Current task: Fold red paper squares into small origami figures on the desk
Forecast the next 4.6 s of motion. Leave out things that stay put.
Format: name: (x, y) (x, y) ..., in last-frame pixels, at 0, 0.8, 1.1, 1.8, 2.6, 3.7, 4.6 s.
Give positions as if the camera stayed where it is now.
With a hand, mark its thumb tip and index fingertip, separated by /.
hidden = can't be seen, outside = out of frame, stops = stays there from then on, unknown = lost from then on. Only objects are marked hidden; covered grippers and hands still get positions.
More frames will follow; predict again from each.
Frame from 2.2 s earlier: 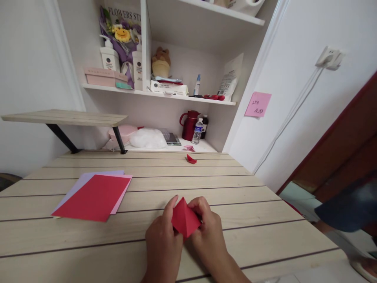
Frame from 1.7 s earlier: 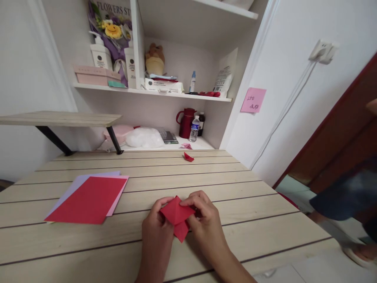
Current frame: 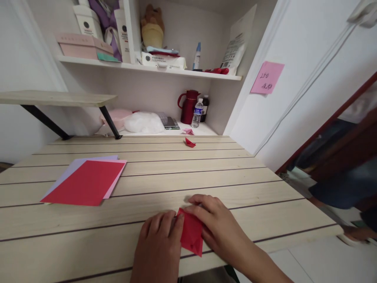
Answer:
folded red origami paper: (190, 231) (191, 233) (189, 233) (189, 230) (188, 230) (191, 229) (186, 221)
left hand: (167, 235)/(181, 218) (163, 236)/(181, 215) (173, 229)/(173, 214) (179, 233)/(182, 234) (178, 236)/(181, 229) (164, 244)/(187, 222) (180, 235)/(175, 208)
right hand: (201, 221)/(183, 211) (201, 227)/(184, 216) (197, 220)/(187, 216) (196, 217)/(186, 216) (196, 216)/(187, 216) (204, 222)/(195, 222) (200, 221)/(196, 222)

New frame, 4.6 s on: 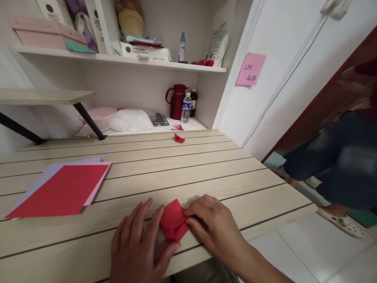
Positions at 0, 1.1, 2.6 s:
left hand: (169, 235)/(163, 208) (169, 236)/(175, 220) (181, 244)/(183, 220)
right hand: (189, 217)/(185, 219) (191, 218)/(187, 229) (201, 219)/(186, 211)

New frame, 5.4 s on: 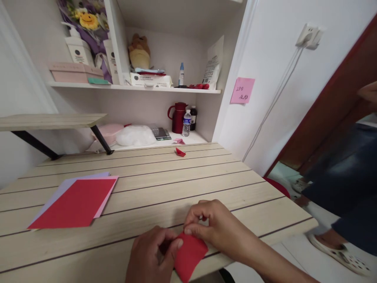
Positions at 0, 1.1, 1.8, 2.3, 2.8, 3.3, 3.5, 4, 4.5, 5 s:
folded red origami paper: (189, 255) (182, 236) stops
left hand: (176, 234)/(175, 244) (163, 240)/(179, 224) (151, 260)/(156, 251) (172, 273)/(185, 268) (177, 274)/(189, 269) (172, 271)/(188, 263) (168, 267)/(184, 252) (167, 248)/(176, 242) (164, 236)/(168, 232) (167, 225)/(167, 226)
right hand: (188, 231)/(185, 224) (198, 279)/(183, 228) (197, 262)/(182, 230) (193, 239)/(180, 230) (192, 241)/(181, 230) (192, 241)/(181, 230) (193, 239)/(181, 230) (186, 230)/(187, 229) (188, 231)/(187, 225) (187, 222)/(189, 224)

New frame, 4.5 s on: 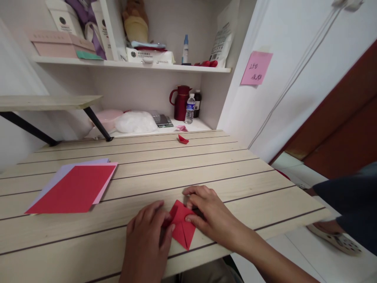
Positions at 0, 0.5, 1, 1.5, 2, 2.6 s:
left hand: (165, 223)/(170, 219) (169, 212)/(169, 213) (168, 214)/(169, 218) (170, 215)/(168, 220) (170, 214)/(168, 217) (159, 216)/(160, 209)
right hand: (190, 218)/(190, 213) (189, 209)/(191, 211) stops

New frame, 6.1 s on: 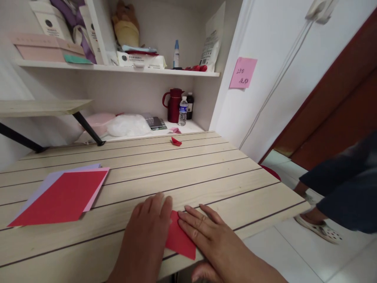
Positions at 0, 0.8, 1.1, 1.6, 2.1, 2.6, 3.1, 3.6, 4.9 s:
folded red origami paper: (179, 235) (184, 249) stops
left hand: (164, 219)/(171, 207) (185, 270)/(184, 239) (182, 260)/(184, 237) (186, 267)/(183, 235) (169, 249)/(175, 241) (165, 246)/(166, 253) (167, 244)/(167, 243) (148, 248)/(149, 224) (167, 246)/(163, 254)
right hand: (190, 282)/(177, 222) outside/(179, 239) outside/(180, 240) (194, 253)/(183, 243) (189, 248)/(184, 240) (192, 235)/(192, 234) (188, 224)/(188, 229) (186, 229)/(191, 231) (191, 228)/(192, 233)

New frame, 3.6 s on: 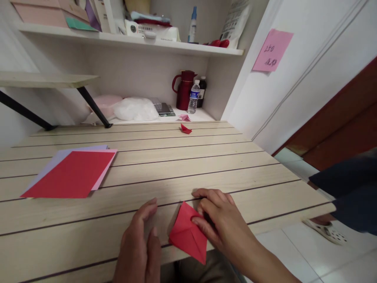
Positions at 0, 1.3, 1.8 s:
left hand: (155, 231)/(157, 208) (175, 232)/(170, 239) (173, 227)/(171, 230)

